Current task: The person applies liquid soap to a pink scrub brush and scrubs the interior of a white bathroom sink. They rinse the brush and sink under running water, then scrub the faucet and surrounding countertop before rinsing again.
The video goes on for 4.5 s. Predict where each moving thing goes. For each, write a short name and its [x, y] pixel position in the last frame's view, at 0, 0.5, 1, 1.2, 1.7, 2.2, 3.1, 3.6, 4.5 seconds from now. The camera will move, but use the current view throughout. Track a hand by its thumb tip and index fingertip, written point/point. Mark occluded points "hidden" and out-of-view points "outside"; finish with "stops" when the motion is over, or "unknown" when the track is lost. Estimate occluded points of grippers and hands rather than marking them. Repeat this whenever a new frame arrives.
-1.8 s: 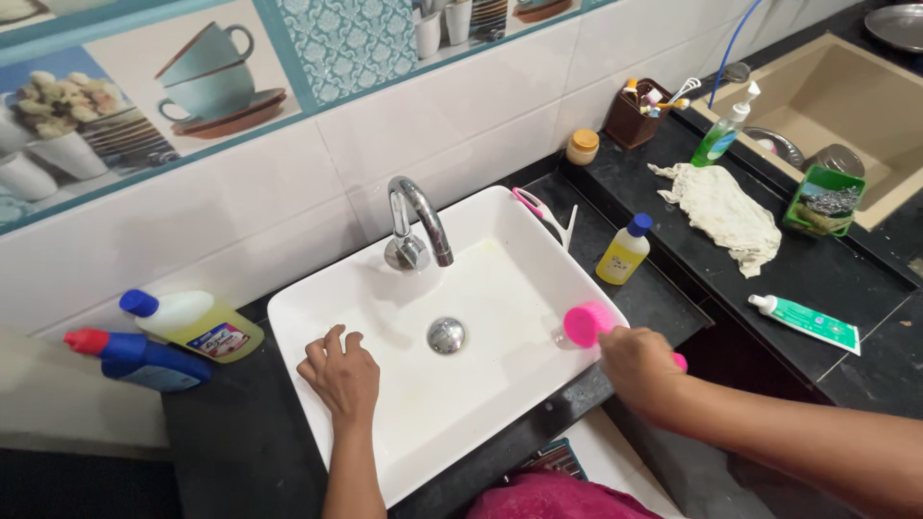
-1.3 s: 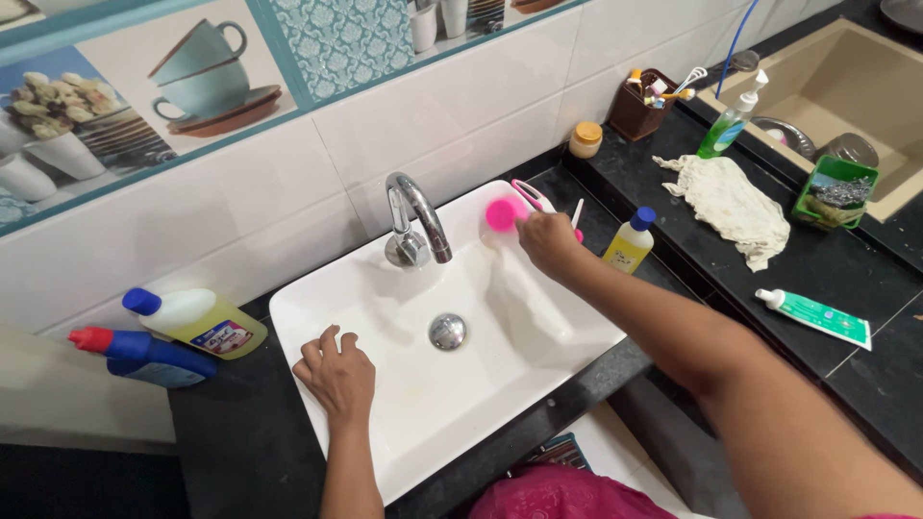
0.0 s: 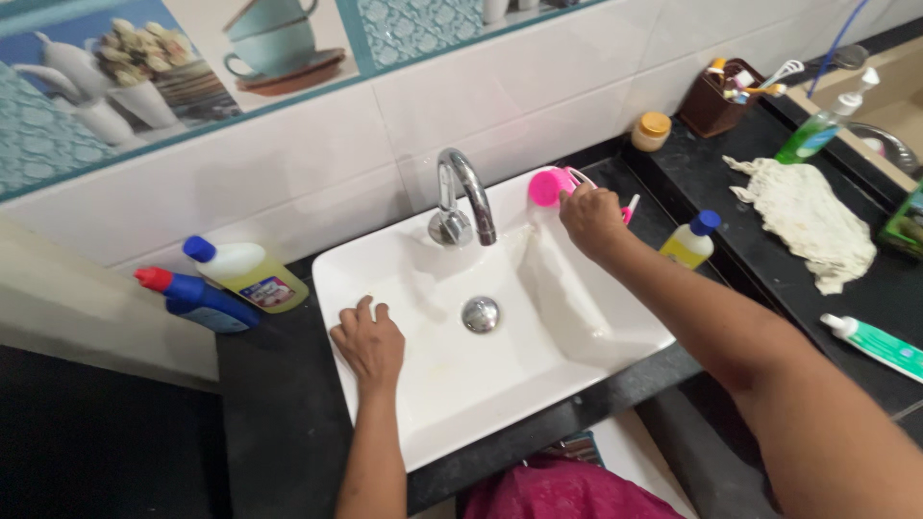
pink scrub brush: [565, 193] [566, 257] [567, 257] [555, 217] [558, 211] [545, 259] [543, 240] [543, 237] [495, 201]
right hand: [577, 208]/[580, 201] [576, 281]/[569, 264] [581, 279]/[564, 251] [582, 240]/[561, 210] [566, 247]/[558, 213] [565, 279]/[544, 250] [559, 261]/[545, 235] [561, 268]/[548, 238] [515, 231]/[505, 198]

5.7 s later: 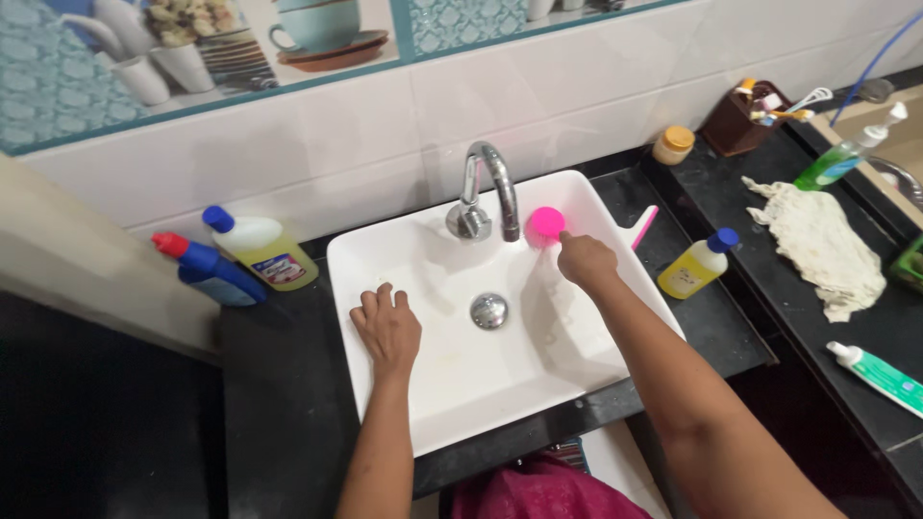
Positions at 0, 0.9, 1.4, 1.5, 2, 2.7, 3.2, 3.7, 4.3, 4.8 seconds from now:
pink scrub brush: [560, 235] [440, 217] [453, 240] [444, 221] [366, 256] [396, 279] [447, 402] [364, 268] [438, 418] [402, 280]
left hand: [397, 306]/[399, 298] [393, 307]/[394, 295] [386, 302]/[388, 293] [386, 302]/[387, 293] [351, 301]/[353, 291] [356, 293]/[356, 286] [349, 311]/[341, 293] [307, 316]/[309, 308] [324, 313]/[332, 299] [349, 303]/[331, 292]
right hand: [569, 247]/[559, 232] [444, 229]/[449, 225] [472, 277]/[468, 241] [458, 248]/[454, 222] [417, 286]/[383, 253] [421, 295]/[398, 272] [487, 410]/[450, 394] [370, 282]/[359, 259] [478, 419]/[436, 406] [423, 297]/[401, 271]

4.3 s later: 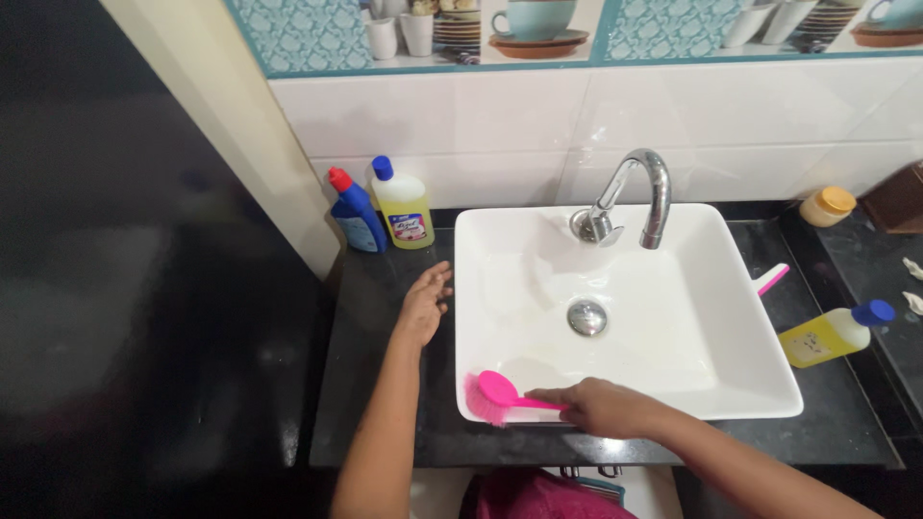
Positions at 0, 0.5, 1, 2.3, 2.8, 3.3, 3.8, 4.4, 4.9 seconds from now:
pink scrub brush: [525, 401] [517, 269] [554, 232] [520, 300] [575, 285] [591, 317] [539, 411] [810, 395] [535, 368]
left hand: [439, 277]/[447, 267] [467, 274]/[454, 259] [483, 276]/[462, 250] [478, 273]/[457, 253] [482, 276]/[458, 253] [483, 279]/[462, 257] [488, 280]/[466, 260] [467, 294]/[459, 277] [465, 343]/[446, 335]
right hand: [564, 416]/[526, 389] [532, 290]/[518, 260] [572, 255]/[552, 222] [539, 326]/[523, 294] [595, 313]/[577, 276] [600, 339]/[605, 342] [566, 434]/[538, 403] [861, 406]/[801, 390] [557, 360]/[532, 368]

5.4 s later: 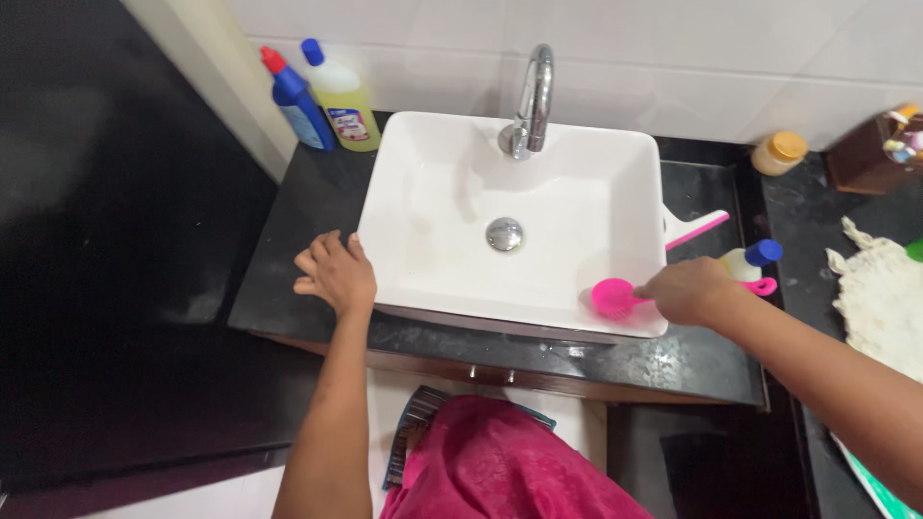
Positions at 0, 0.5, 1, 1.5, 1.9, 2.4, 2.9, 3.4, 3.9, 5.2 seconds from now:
pink scrub brush: [640, 294] [444, 277] [593, 233] [605, 237] [653, 210] [642, 188] [625, 287] [547, 264] [396, 275] [429, 224]
right hand: [665, 294]/[633, 294] [471, 283]/[441, 273] [616, 249]/[590, 224] [602, 249]/[603, 240] [664, 229]/[653, 208] [648, 213]/[647, 206] [645, 294]/[649, 299] [580, 266]/[546, 264] [428, 289]/[394, 270] [445, 244]/[423, 218]

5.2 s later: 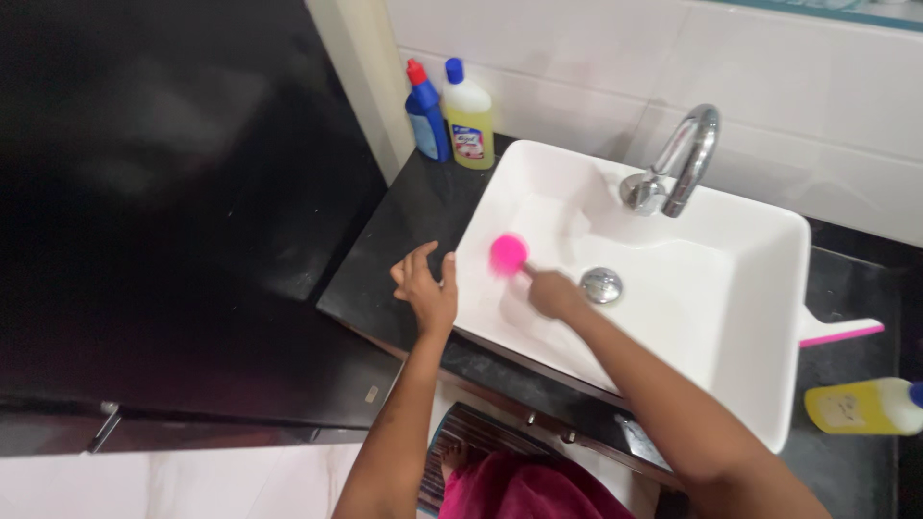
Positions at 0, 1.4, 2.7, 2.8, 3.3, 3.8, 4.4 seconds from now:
pink scrub brush: [524, 267] [703, 282] [647, 359] [591, 355] [638, 358] [563, 260] [707, 340]
left hand: [453, 259]/[434, 247] [457, 261]/[440, 253] [447, 271]/[446, 267] [447, 270]/[445, 267] [452, 270]/[453, 256] [450, 268]/[451, 255] [510, 263]/[508, 236]
right hand: [536, 291]/[519, 259] [723, 301]/[696, 277] [659, 364]/[630, 347] [609, 376]/[589, 353] [671, 366]/[624, 354] [565, 276]/[559, 248] [715, 352]/[695, 330]

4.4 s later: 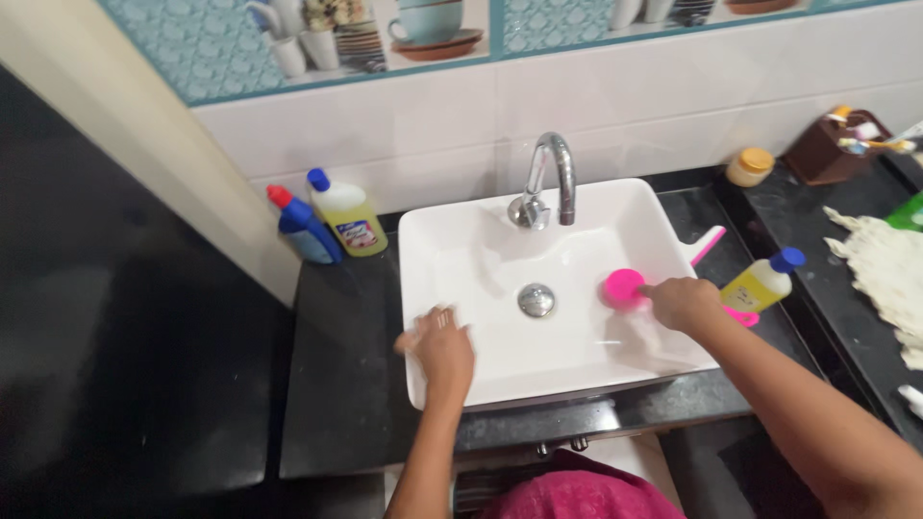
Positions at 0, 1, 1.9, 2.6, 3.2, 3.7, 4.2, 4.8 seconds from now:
pink scrub brush: [646, 294] [517, 356] [661, 285] [561, 240] [606, 253] [636, 245] [628, 233] [645, 225]
chrome swivel faucet: [554, 153] [554, 156] [565, 132] [565, 138] [559, 133] [560, 136] stops
left hand: [466, 324]/[451, 301] [521, 233]/[526, 228] [615, 150]/[600, 157] [619, 171]/[600, 177] stops
right hand: [658, 301]/[632, 291] [547, 359]/[512, 348] [666, 296]/[660, 273] [552, 257]/[559, 240] [616, 261]/[604, 249] [645, 250]/[631, 238] [635, 238]/[625, 225] [652, 241]/[647, 225]

